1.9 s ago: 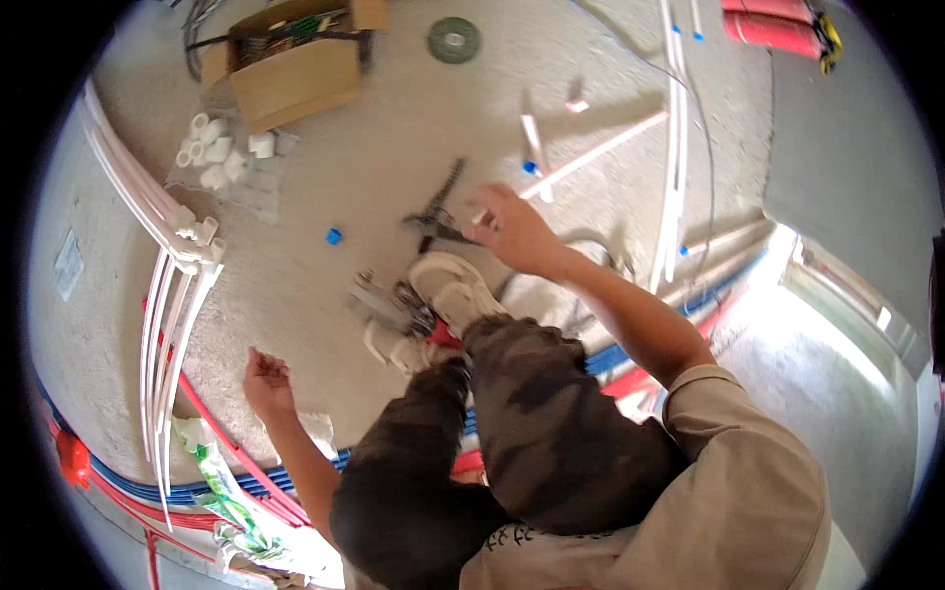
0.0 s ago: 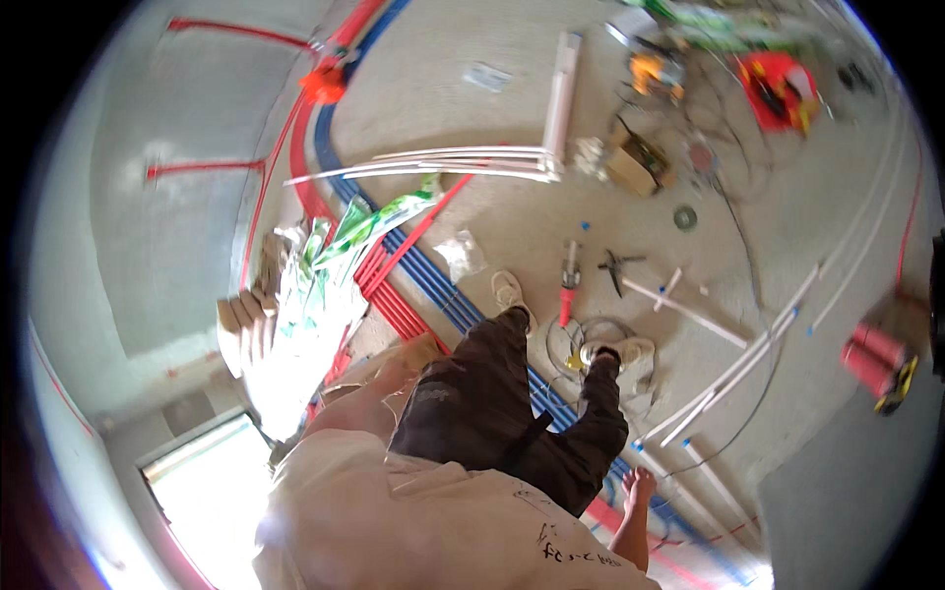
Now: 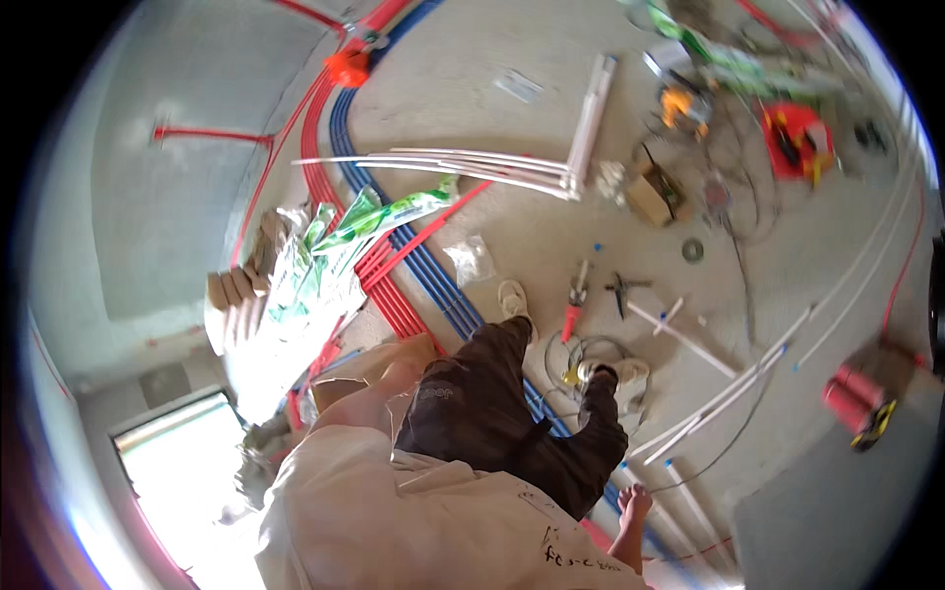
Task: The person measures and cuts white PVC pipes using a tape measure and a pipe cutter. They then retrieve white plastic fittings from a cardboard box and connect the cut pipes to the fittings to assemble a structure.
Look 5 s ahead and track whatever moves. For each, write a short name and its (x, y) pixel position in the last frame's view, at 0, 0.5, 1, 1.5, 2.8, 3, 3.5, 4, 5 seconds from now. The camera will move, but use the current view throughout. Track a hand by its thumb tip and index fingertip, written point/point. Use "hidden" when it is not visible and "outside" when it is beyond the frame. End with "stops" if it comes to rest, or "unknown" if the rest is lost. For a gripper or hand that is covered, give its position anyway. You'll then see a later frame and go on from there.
empty green and white plastic sleeve: (387, 215) (387, 215) (387, 215) (387, 215) (380, 220) (342, 243) (269, 221) (278, 237) (271, 356)
left hand: (420, 386)/(418, 385) (410, 326)/(411, 332) (402, 375)/(403, 384) (362, 345)/(364, 348) (337, 221)/(345, 226) (319, 232)/(321, 237) (265, 197)/(274, 194) (271, 211)/(281, 209) (292, 379)/(297, 390)
right hand: (636, 491)/(636, 489) (631, 433)/(634, 435) (537, 201)/(543, 205) (427, 153)/(432, 150) (360, 211)/(365, 207) (306, 220)/(311, 217) (223, 239)/(238, 246) (248, 269)/(255, 272) (247, 375)/(249, 378)

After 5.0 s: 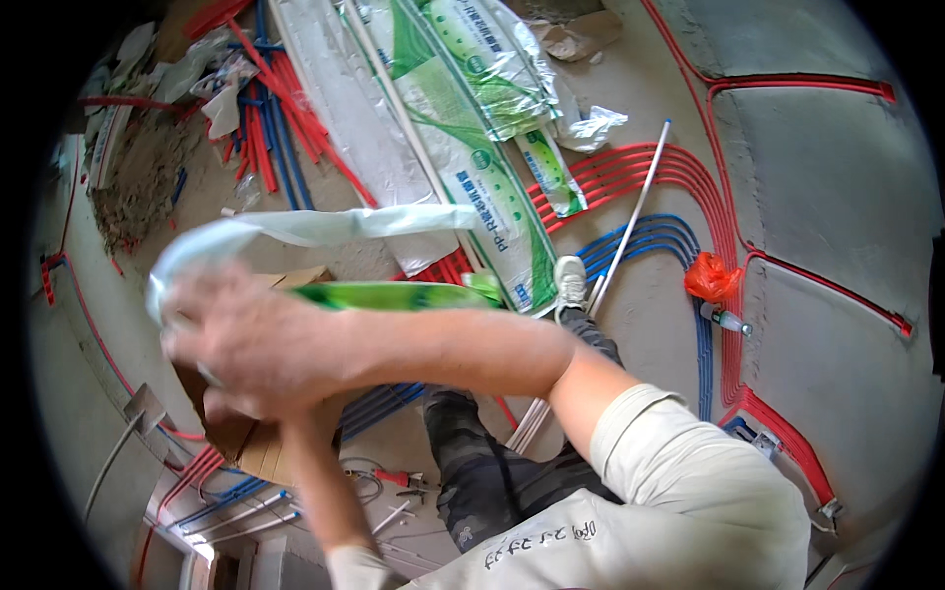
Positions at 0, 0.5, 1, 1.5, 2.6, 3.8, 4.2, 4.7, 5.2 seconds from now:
empty green and white plastic sleeve: (281, 229) (271, 186) (290, 208) stops
green and white sleeve of pipes: (552, 174) (552, 174) (541, 165) (543, 167) (541, 165) (521, 167) (518, 183) (537, 190) (537, 190)
long white pipe: hidden hidden hidden hidden hidden hidden (549, 237) (590, 317) (557, 403)
left hand: (247, 340)/(227, 346) (277, 209)/(260, 207) (480, 196)/(471, 186) (528, 183)/(524, 184) (521, 164)/(523, 164) (500, 173)/(499, 182) (490, 171)/(491, 176) (561, 302)/(583, 283) (532, 334)/(535, 330)
right hand: (219, 406)/(199, 358) (551, 226)/(557, 219) (566, 188)/(561, 185) (545, 204)/(540, 194) (552, 187)/(548, 186) (528, 191)/(523, 189) (556, 251)/(553, 246) (622, 398)/(616, 404) (583, 462)/(572, 461)

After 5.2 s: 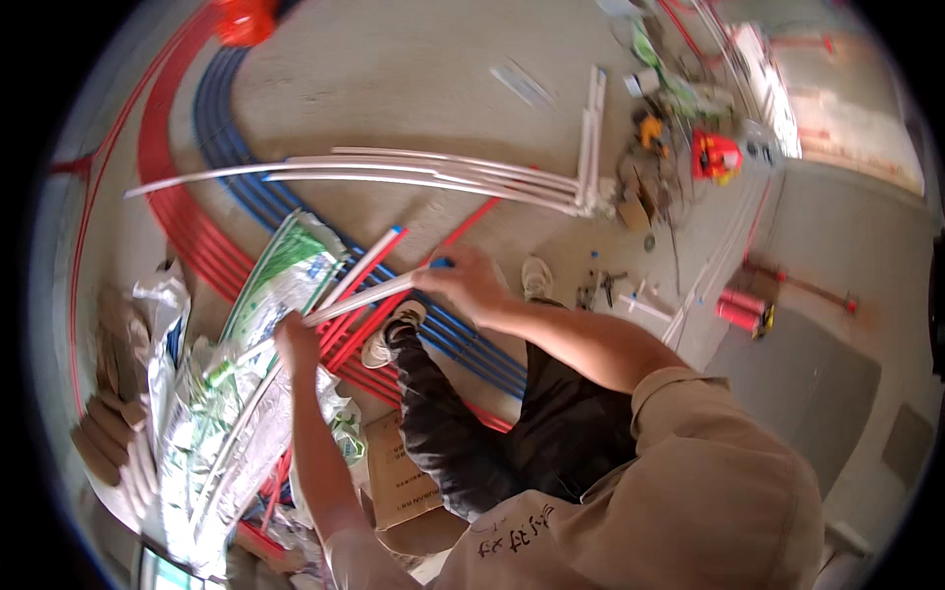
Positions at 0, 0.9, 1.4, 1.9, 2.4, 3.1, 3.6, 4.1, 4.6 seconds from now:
long white pipe: (362, 298) (642, 237) (624, 250) (639, 242) (614, 271) (615, 222) (603, 210) (595, 211) (574, 203)
left hand: (311, 325)/(305, 324) (624, 253)/(620, 247) (519, 275)/(502, 275) (489, 290)/(484, 287) (547, 287)/(542, 288) (549, 253)/(537, 252) (560, 241)/(551, 239) (536, 253)/(535, 247) (512, 251)/(512, 241)
right hand: (426, 273)/(436, 276) (699, 234)/(685, 231) (718, 243)/(713, 241) (723, 230)/(716, 229) (705, 239)/(702, 241) (632, 238)/(627, 233) (642, 244)/(639, 241) (638, 317)/(638, 317) (599, 363)/(608, 364)

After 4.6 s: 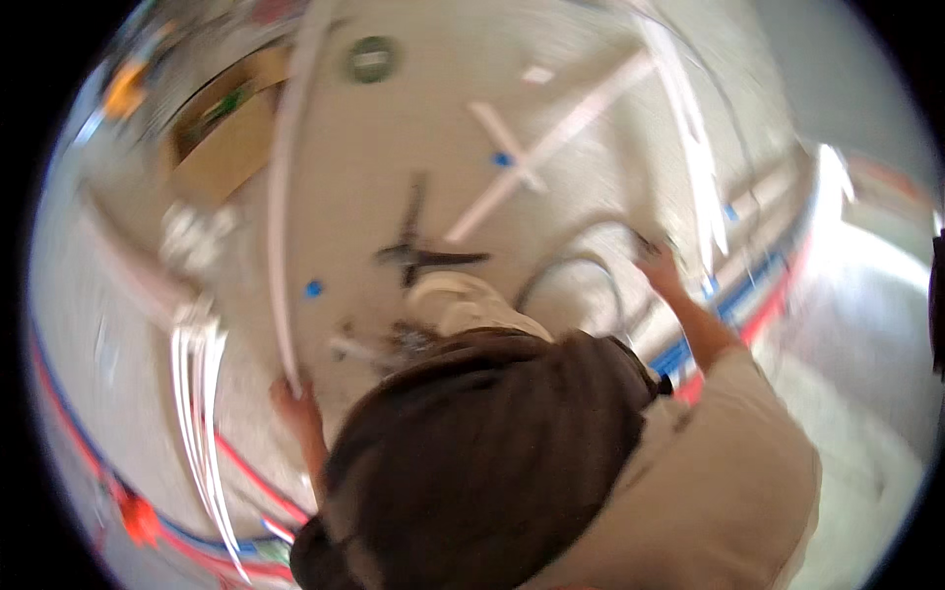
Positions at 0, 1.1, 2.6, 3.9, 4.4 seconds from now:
long white pipe: (281, 177) (275, 273) (251, 346) (256, 322) (244, 321)
tape measure: (659, 248) (227, 290) (306, 44) (264, 232) (252, 172)
left hand: (299, 382)/(283, 378) (312, 435)/(308, 442) (299, 549)/(289, 544) (287, 413)/(277, 407) (280, 460)/(274, 459)
right hand: (629, 258)/(647, 235) (267, 238)/(253, 229) (363, 24)/(320, 25) (285, 198)/(284, 181) (280, 138)/(270, 124)

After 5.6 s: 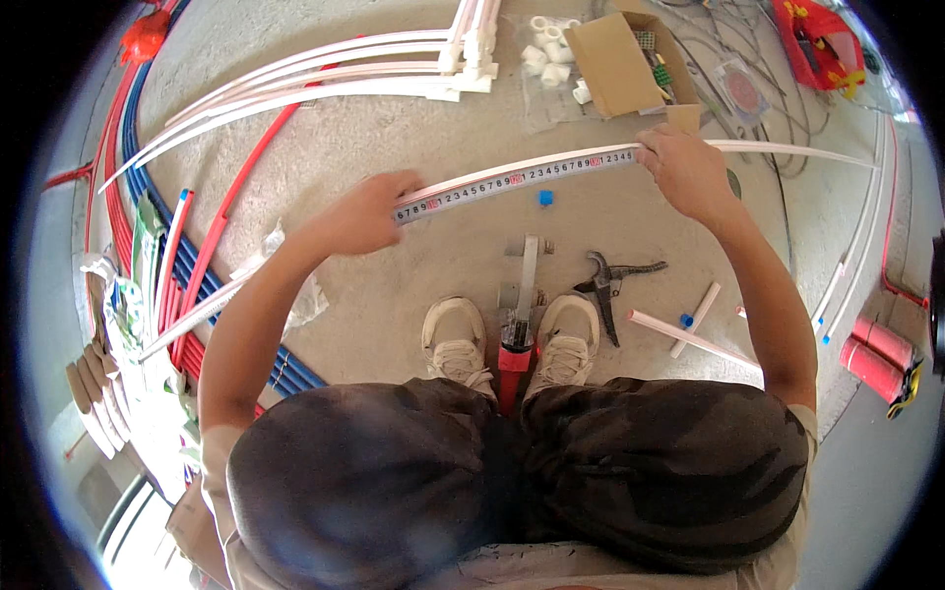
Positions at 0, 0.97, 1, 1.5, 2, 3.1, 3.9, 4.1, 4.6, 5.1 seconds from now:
long white pipe: (517, 165) (526, 162) (528, 161) (530, 85) (526, 102) (559, 143) (578, 142) (576, 135) (571, 127) (577, 123)
tape measure: (657, 155) (646, 158) (646, 158) (646, 224) (668, 193) (676, 232) stops
black pipe cutter: (605, 282) (605, 282) (605, 282) (605, 282) (605, 282) (597, 225) (564, 179) (561, 174) (554, 168) (550, 163)
left hand: (392, 224)/(412, 200) (491, 169)/(487, 183) (492, 168)/(487, 182) (474, 91)/(460, 100) (467, 113)/(454, 118) (534, 148)/(522, 149) (554, 147)/(537, 147) (551, 140)/(534, 140) (547, 135)/(533, 131) (540, 132)/(529, 126)
right hand: (643, 151)/(648, 149) (640, 155)/(641, 143) (639, 156)/(641, 142) (605, 209)/(608, 199) (639, 208)/(669, 172) (587, 255)/(601, 233) (548, 200)/(559, 201) (544, 193)/(558, 199) (538, 183)/(553, 194) (535, 182)/(557, 203)

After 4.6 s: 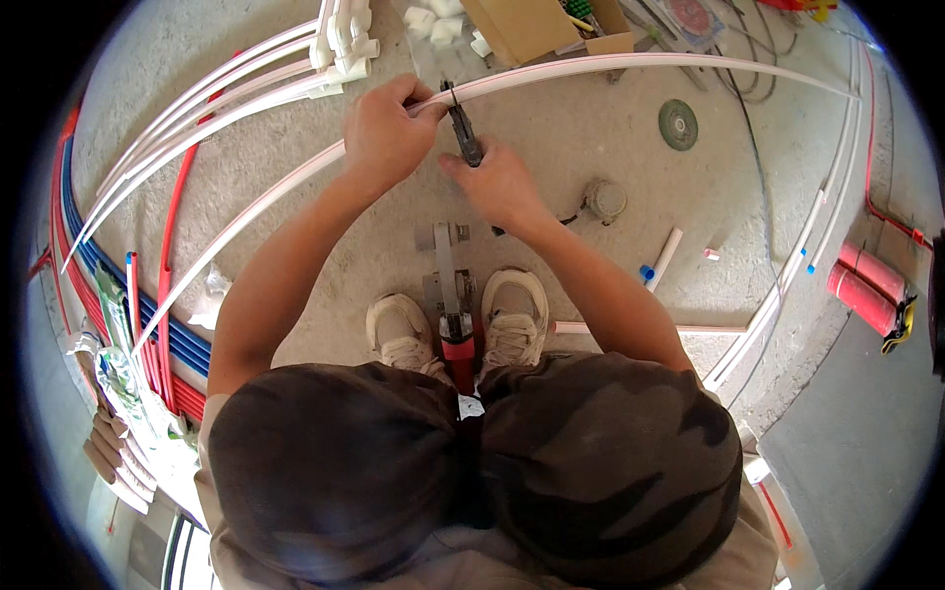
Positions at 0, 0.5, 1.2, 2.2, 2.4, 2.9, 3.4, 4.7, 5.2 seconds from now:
long white pipe: (472, 88) (476, 84) (673, 89) (678, 76) (708, 80) (768, 100) (364, 160) (585, 113) (585, 113)
cut length of white pipe: hidden hidden (185, 236) (212, 214) (214, 206) (211, 165) stops
tape measure: (604, 199) (604, 199) (604, 199) (604, 199) (604, 199) hidden hidden (489, 204) (593, 113)
black pipe cutter: (465, 136) (464, 133) (568, 177) (564, 185) stops
left hand: (442, 106)/(428, 105) (433, 106)/(421, 101) (434, 153)/(432, 145) (346, 180)/(348, 171) (344, 183)/(344, 166) (349, 135)/(359, 85) unknown
right hand: (445, 160)/(470, 164) (441, 161)/(475, 175) (522, 191)/(548, 135) (613, 78)/(603, 88) (619, 67)/(611, 74) (658, 54)/(651, 90) (615, 192)/(608, 172) (468, 218)/(483, 166) (581, 123)/(576, 103)

